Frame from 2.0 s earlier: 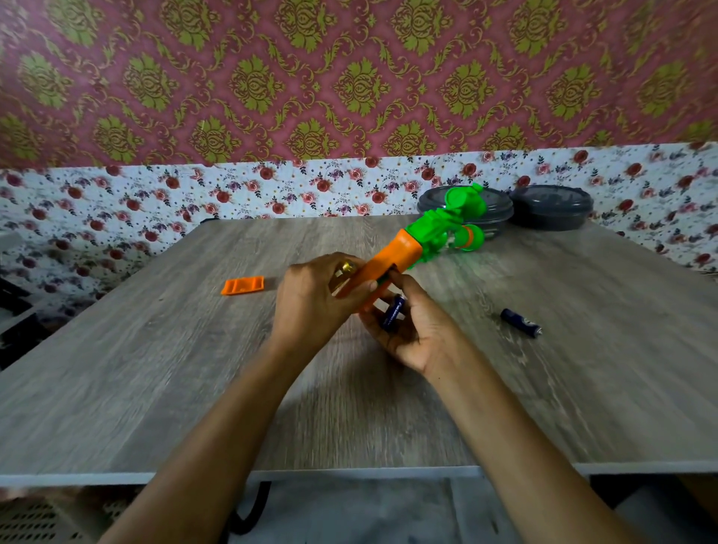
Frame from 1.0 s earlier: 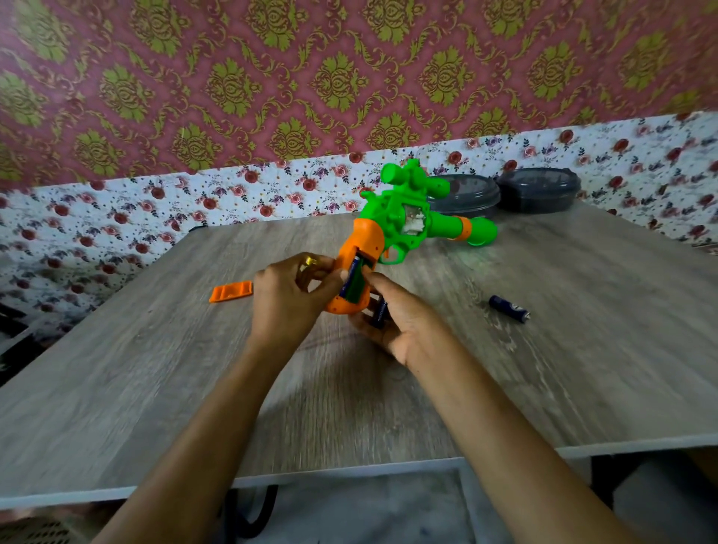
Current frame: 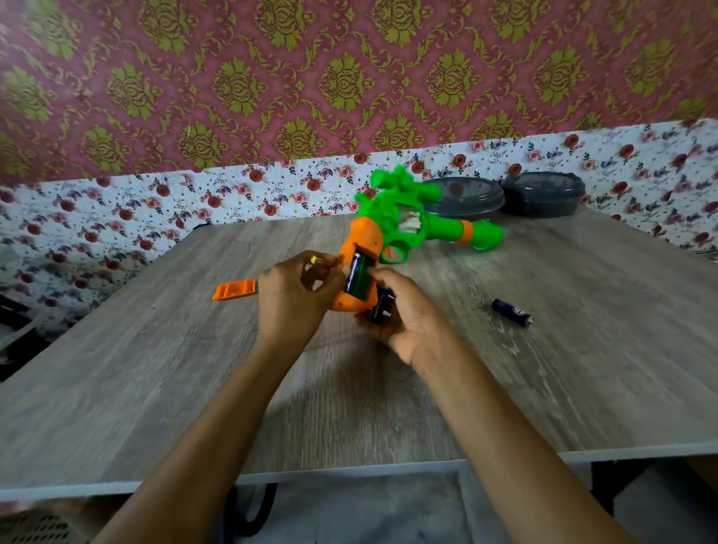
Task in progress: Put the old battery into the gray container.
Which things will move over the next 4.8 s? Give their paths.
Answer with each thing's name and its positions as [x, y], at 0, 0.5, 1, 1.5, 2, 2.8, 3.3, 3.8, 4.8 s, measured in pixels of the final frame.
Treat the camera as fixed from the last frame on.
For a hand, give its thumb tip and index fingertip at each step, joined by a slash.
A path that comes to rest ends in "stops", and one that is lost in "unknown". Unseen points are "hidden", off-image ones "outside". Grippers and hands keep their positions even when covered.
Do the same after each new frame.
green and orange toy gun: [398, 219] [389, 240] [387, 245] [387, 246] [377, 253] stops
yellow screwdriver: [315, 261] [286, 253] [301, 248] [312, 252] [319, 252] [300, 243] [341, 236] [331, 241] [301, 262]
blue AA battery: [383, 305] [375, 315] [372, 326] stops
blue AA battery: [355, 274] [345, 276] [341, 289] stops
left hand: [342, 265]/[338, 265] [306, 242]/[316, 256] [287, 224]/[275, 213] [299, 231]/[289, 211] [306, 221]/[301, 202] [278, 201]/[275, 196] [351, 202]/[354, 172] [329, 212]/[347, 183] [268, 247]/[277, 243]
right hand: [363, 268]/[360, 275] [347, 288]/[348, 285] [341, 305]/[346, 293] [338, 306]/[342, 293] [337, 308]/[340, 301] [336, 309]/[337, 298] [339, 308]/[343, 297] [339, 310]/[344, 297] [340, 304]/[340, 293]

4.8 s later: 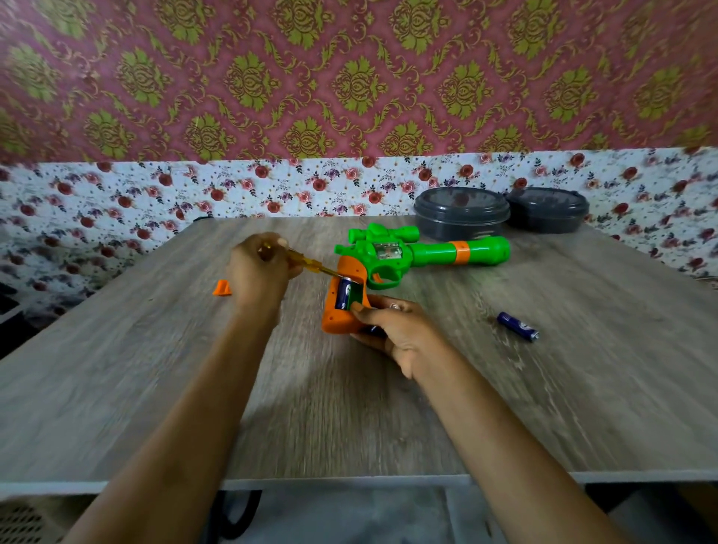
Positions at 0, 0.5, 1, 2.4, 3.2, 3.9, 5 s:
green and orange toy gun: [387, 257] [392, 252] [408, 227] [330, 258] stops
yellow screwdriver: [307, 262] [269, 270] [326, 266] [251, 354] [241, 315] [229, 274] [180, 315]
blue AA battery: [375, 331] [379, 329] [391, 312] [394, 323] hidden hidden [477, 328]
blue AA battery: [343, 295] [347, 290] [362, 276] [405, 296] [449, 315] hidden [462, 319]
left hand: [275, 245]/[286, 242] [231, 233]/[244, 215] [358, 263]/[359, 255] [287, 279]/[281, 289] [284, 268]/[274, 274] [226, 227]/[218, 212] [183, 322]/[168, 311]
right hand: [345, 307]/[345, 296] [350, 305]/[348, 291] [396, 264]/[361, 272] [376, 295]/[371, 301] [439, 314]/[459, 301] [418, 315]/[431, 294] [336, 335]/[353, 305]

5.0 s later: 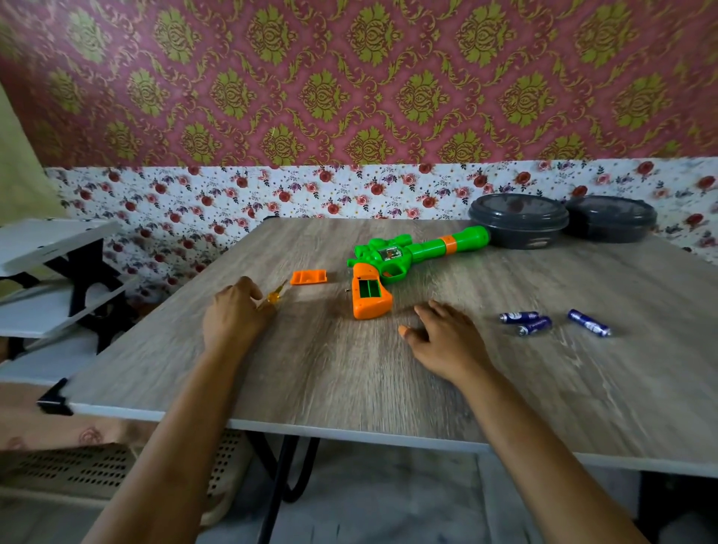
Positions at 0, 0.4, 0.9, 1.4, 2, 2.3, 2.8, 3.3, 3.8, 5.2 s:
smaller gray container: [610, 227] [610, 227] [610, 227] [610, 227] [610, 227] [618, 228] [662, 286] [697, 337] [705, 342] [714, 327]
smaller gray lid: [610, 207] [610, 207] [610, 207] [610, 207] [610, 207] [615, 208] [665, 252] [706, 296] [713, 304] [619, 257]
left hand: [269, 304]/[257, 294] [267, 304]/[256, 294] [275, 291]/[261, 280] [486, 256]/[477, 246] [634, 225]/[628, 203] [615, 238]/[615, 210] [674, 269]/[700, 255] [656, 335]/[687, 305] [682, 345]/[690, 309] [589, 252]/[583, 249]
right hand: [401, 324]/[414, 299] [401, 324]/[414, 300] [402, 325]/[416, 302] [579, 285]/[589, 257] [675, 278]/[684, 270] [678, 281]/[694, 269] [704, 312]/outside [705, 383]/outside [678, 359]/outside outside

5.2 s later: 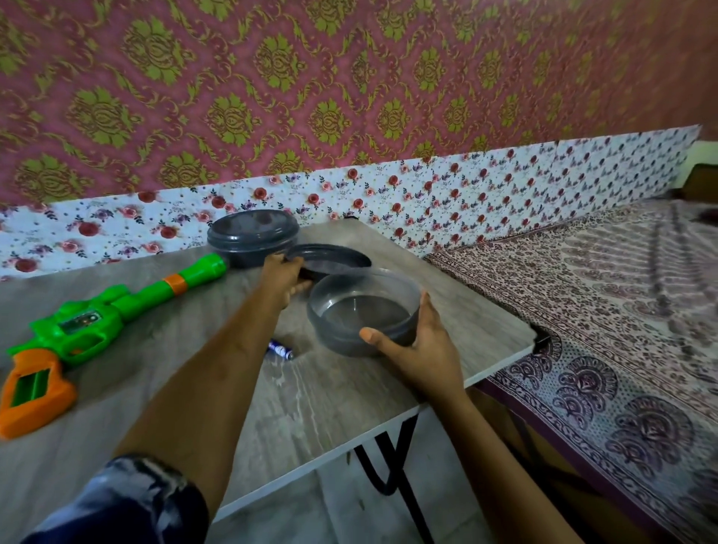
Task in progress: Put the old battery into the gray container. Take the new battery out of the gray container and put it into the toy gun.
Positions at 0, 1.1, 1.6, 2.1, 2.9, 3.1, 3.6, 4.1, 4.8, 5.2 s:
blue AA battery: [280, 350] [276, 345] [287, 312] [306, 311] [336, 310] [336, 310] [336, 310] hidden hidden hidden
blue AA battery: hidden [258, 352] [251, 332] [294, 330] [358, 326] [358, 326] [358, 326] hidden hidden hidden
blue AA battery: hidden [251, 345] [241, 328] [295, 326] [372, 323] [372, 323] [372, 323] hidden hidden hidden
smaller gray container: [365, 314] [362, 321] [362, 321] [362, 321] [361, 314] [362, 313] [366, 320] [363, 336] stops
smaller gray lid: [328, 260] [324, 267] [324, 267] [324, 267] [333, 263] [338, 256] [313, 237] [347, 289] [367, 294] [367, 294]
left hand: [303, 262]/[302, 259] [256, 353]/[245, 344] [249, 339]/[234, 339] [363, 315]/[349, 304] [303, 281]/[302, 282] [311, 261]/[312, 261] [266, 234]/[282, 233] [307, 287]/[306, 291] [318, 282]/[312, 292] [322, 287]/[320, 297]
right hand: [364, 329]/[422, 283] [285, 339]/[282, 342] [288, 316]/[285, 312] [379, 297]/[384, 297] [402, 291]/[416, 277] [403, 291]/[417, 277] [403, 296]/[416, 279] [415, 288]/[405, 296] [407, 287]/[409, 298] [407, 281]/[415, 289]

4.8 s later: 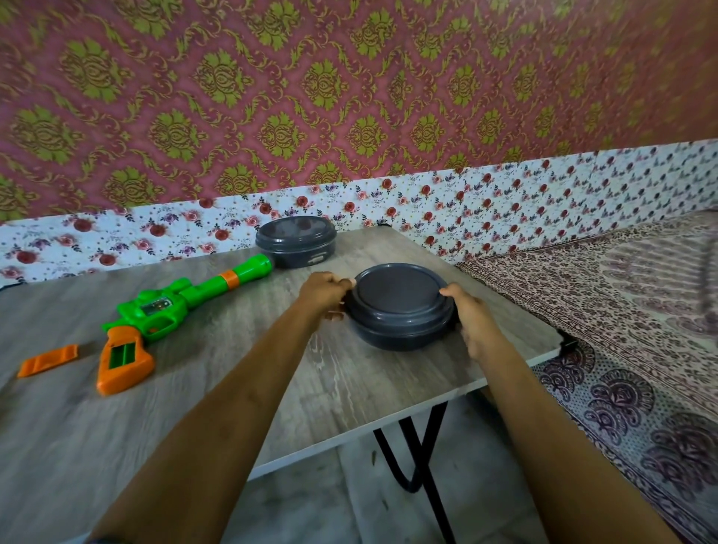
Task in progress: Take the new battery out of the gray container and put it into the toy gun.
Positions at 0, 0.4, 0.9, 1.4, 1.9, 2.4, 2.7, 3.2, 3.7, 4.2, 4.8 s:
smaller gray container: [401, 325] [399, 325] [398, 325] [398, 329] [388, 289] [371, 244] [367, 237] stops
smaller gray lid: [399, 292] [399, 293] [398, 295] [397, 294] [388, 261] [372, 225] stops
larger gray container: [297, 250] [297, 250] [297, 250] [297, 250] [297, 250] [297, 250] [297, 250] [297, 250] [289, 234] [339, 290] [397, 341]
larger gray lid: [296, 230] [296, 230] [296, 230] [296, 230] [296, 230] [296, 230] [296, 230] [296, 230] [289, 211] [338, 255] [398, 301]
left hand: [355, 279]/[349, 288] [358, 284]/[356, 294] [357, 284]/[357, 294] [378, 297]/[375, 284] [369, 280]/[369, 263] [358, 236]/[356, 232] [355, 233]/[354, 229] [270, 227]/[254, 229] [263, 207]/[250, 217] [299, 256]/[289, 273] [350, 320]/[331, 301]
right hand: [437, 286]/[438, 297] [437, 282]/[444, 290] [435, 284]/[436, 291] [420, 299]/[428, 272] [400, 288]/[404, 256] [384, 244]/[387, 222] [379, 237]/[382, 215] [327, 232]/[334, 249] [307, 210]/[324, 224] [371, 252]/[384, 273] [420, 328]/[472, 307]

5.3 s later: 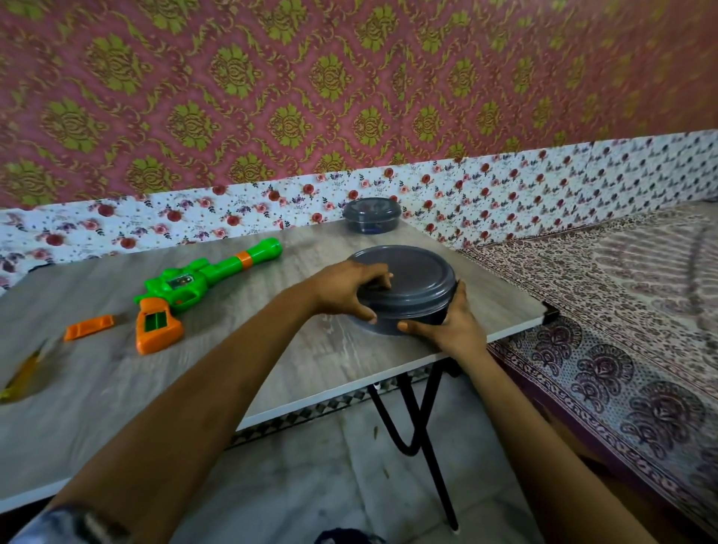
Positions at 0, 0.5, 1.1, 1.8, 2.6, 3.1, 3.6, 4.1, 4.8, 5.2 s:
larger gray container: [402, 311] [403, 304] [391, 292] stops
larger gray lid: [401, 275] [405, 270] [371, 200] [339, 250] stops
black and copper batteries: hidden hidden [435, 288] [435, 288] hidden hidden [409, 297] [402, 291] [384, 294] [387, 293]
left hand: [376, 320]/[384, 289] [377, 302]/[406, 277] [347, 225]/[343, 204] [321, 265]/[312, 262] [351, 281]/[339, 281] stops
right hand: [394, 322]/[449, 279] [391, 319]/[448, 276] [401, 310]/[457, 265] [395, 304]/[453, 263] [414, 296]/[419, 288] [420, 305]/[421, 294] [401, 287]/[397, 271] [411, 286]/[409, 281] [394, 298]/[374, 295] [390, 295]/[389, 299]

